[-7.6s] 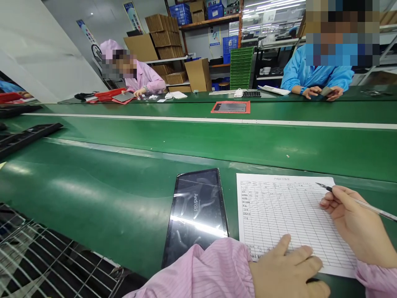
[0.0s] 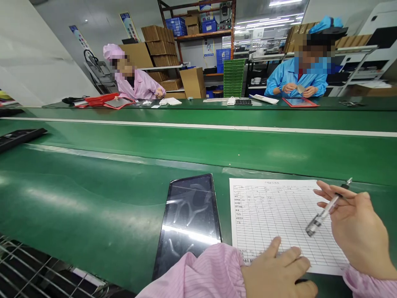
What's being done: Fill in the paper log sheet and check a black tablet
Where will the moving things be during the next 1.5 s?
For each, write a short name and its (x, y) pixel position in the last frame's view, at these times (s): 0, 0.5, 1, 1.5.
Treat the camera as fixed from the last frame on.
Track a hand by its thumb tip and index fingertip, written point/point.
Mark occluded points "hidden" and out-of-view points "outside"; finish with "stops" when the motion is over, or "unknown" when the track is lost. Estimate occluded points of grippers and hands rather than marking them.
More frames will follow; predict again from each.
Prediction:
clear pen with black grip: (329, 207) (356, 194) (352, 192) (360, 186)
right hand: (354, 189)/(331, 187) (349, 191)/(334, 185) (351, 189)/(336, 186) (334, 192)/(337, 186)

